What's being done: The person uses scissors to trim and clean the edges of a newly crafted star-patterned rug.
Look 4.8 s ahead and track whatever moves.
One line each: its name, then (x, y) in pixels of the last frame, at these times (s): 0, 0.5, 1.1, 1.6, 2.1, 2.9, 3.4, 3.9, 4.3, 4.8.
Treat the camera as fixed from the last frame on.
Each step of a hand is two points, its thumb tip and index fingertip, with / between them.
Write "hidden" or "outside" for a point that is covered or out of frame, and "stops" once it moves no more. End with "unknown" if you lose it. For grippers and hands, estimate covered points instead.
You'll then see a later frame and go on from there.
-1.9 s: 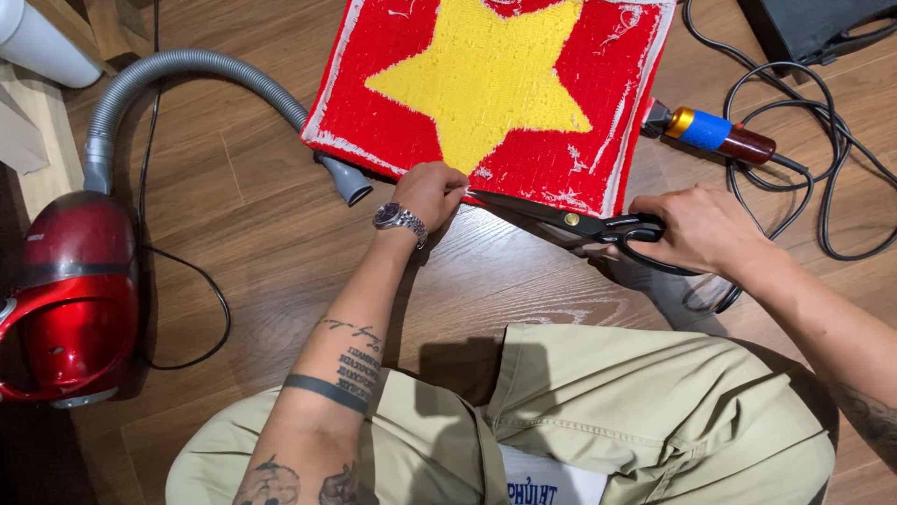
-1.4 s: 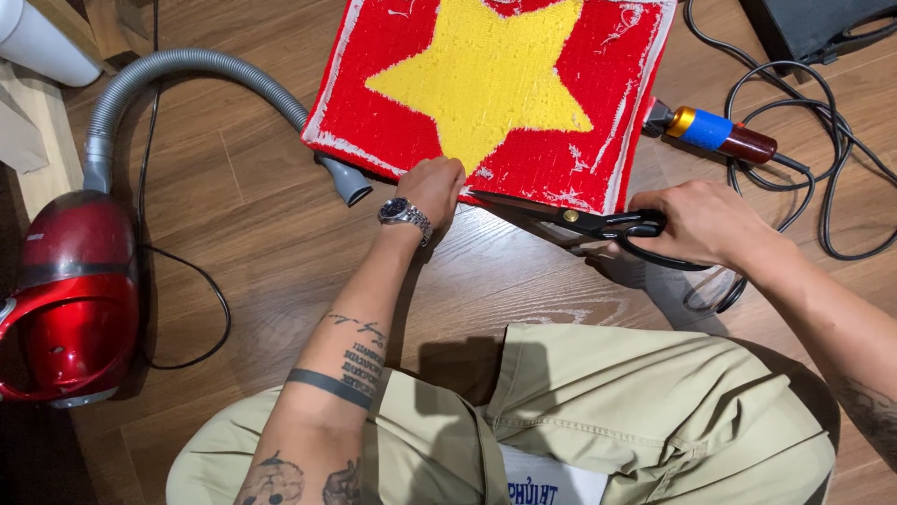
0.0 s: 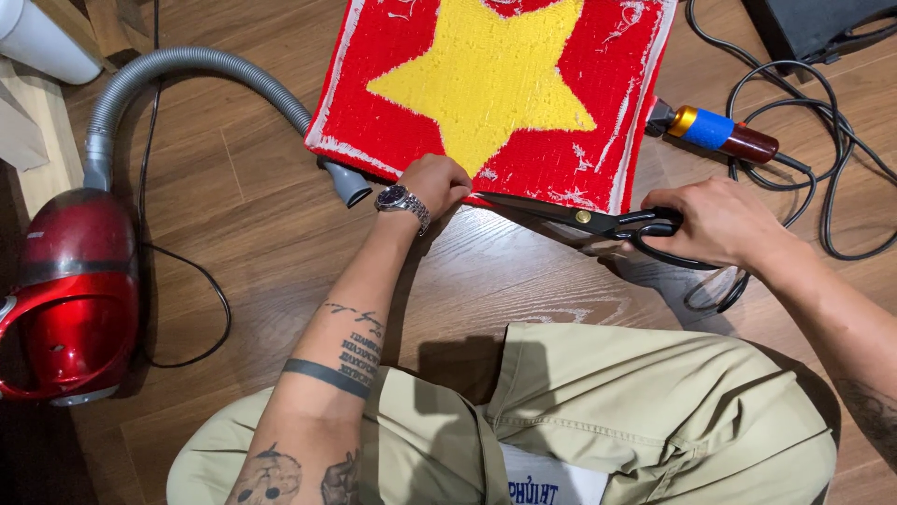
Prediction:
left hand: (462, 192)/(463, 190) (461, 184)/(456, 191) (463, 186)/(459, 190) (467, 184)/(462, 187) (459, 173)/(472, 156) (462, 195)/(464, 197) (462, 190)/(463, 190) (470, 187)/(466, 188) (469, 186)/(463, 195) (472, 188)/(464, 195)
right hand: (637, 246)/(661, 222) (639, 243)/(656, 222) (633, 242)/(644, 223) (626, 244)/(638, 223) (628, 253)/(650, 229) (636, 255)/(654, 232) (634, 253)/(647, 231) (639, 250)/(645, 228) stops

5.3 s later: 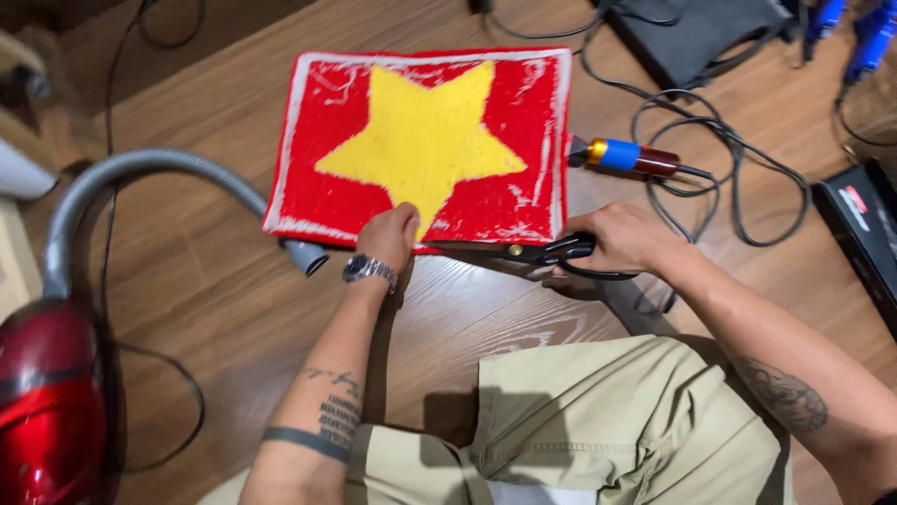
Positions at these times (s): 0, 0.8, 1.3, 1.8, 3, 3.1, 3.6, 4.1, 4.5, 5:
large black scissors: (516, 251) (528, 212) (482, 194) (435, 201) (476, 161) (477, 161) (459, 182) (447, 190) (415, 186) (428, 197)
red rug with yellow star: (422, 146) (418, 147) (434, 133) (424, 137) stops
left hand: (416, 222)/(415, 223) (398, 236)/(393, 231) (429, 194)/(421, 194) (419, 173)/(431, 184) (408, 162)/(408, 142) (402, 158)/(401, 140) (417, 169)/(412, 156) (427, 171)/(416, 161) (393, 160)/(390, 148) (408, 169)/(410, 156)
right hand: (565, 268)/(566, 246) (564, 252)/(570, 240) (504, 239)/(506, 224) (476, 240)/(485, 217) (510, 205)/(509, 173) (509, 206)/(509, 179) (491, 223)/(501, 201) (497, 230)/(499, 203) (531, 158)/(537, 142) (508, 258)/(468, 219)

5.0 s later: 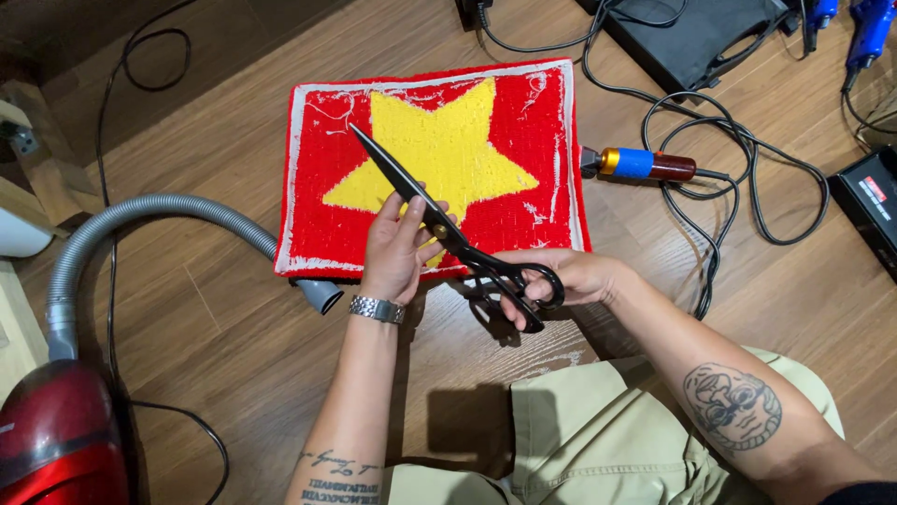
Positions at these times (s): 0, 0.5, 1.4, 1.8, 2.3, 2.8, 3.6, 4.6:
large black scissors: (442, 230) (459, 214) (508, 234) (530, 247) (528, 253) (522, 256) (515, 258) (512, 257)
red rug with yellow star: (432, 170) (432, 170) (422, 166) (417, 170) stops
left hand: (417, 203)/(418, 187) (427, 206)/(419, 180) (410, 263)/(414, 256) (407, 267)/(411, 258) (415, 266)/(420, 259) (415, 260)/(415, 262) (411, 261)/(411, 262) (397, 257)/(402, 253)
right hand: (533, 291)/(486, 250) (483, 285)/(480, 239) (553, 282)/(545, 233) (575, 299)/(556, 239) (577, 292)/(548, 243) (570, 299)/(542, 248) (566, 296)/(534, 252) (561, 299)/(534, 251)

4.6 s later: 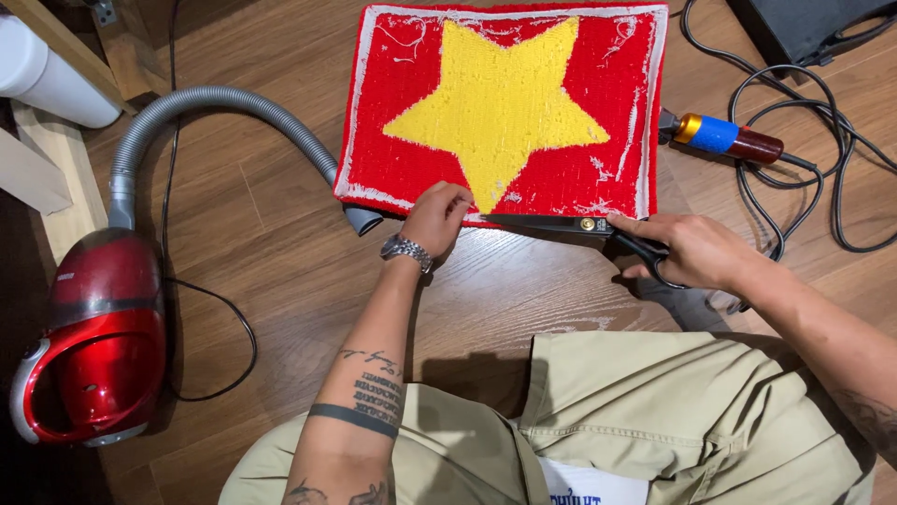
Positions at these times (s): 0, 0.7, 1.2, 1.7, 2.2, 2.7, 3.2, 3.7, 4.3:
left hand: (464, 205)/(469, 201) (469, 220)/(470, 216) (467, 215)/(470, 214) (469, 217)/(468, 216) (461, 204)/(462, 202) (462, 221)/(467, 214) (462, 216)/(463, 214) (446, 214)/(454, 206) (460, 215)/(471, 209)
right hand: (634, 277)/(614, 222) (629, 278)/(608, 222) (627, 279)/(607, 224) (624, 274)/(602, 220) (621, 283)/(602, 221) (621, 278)/(599, 220) (618, 276)/(597, 220) (617, 286)/(598, 222) (613, 286)/(594, 222)

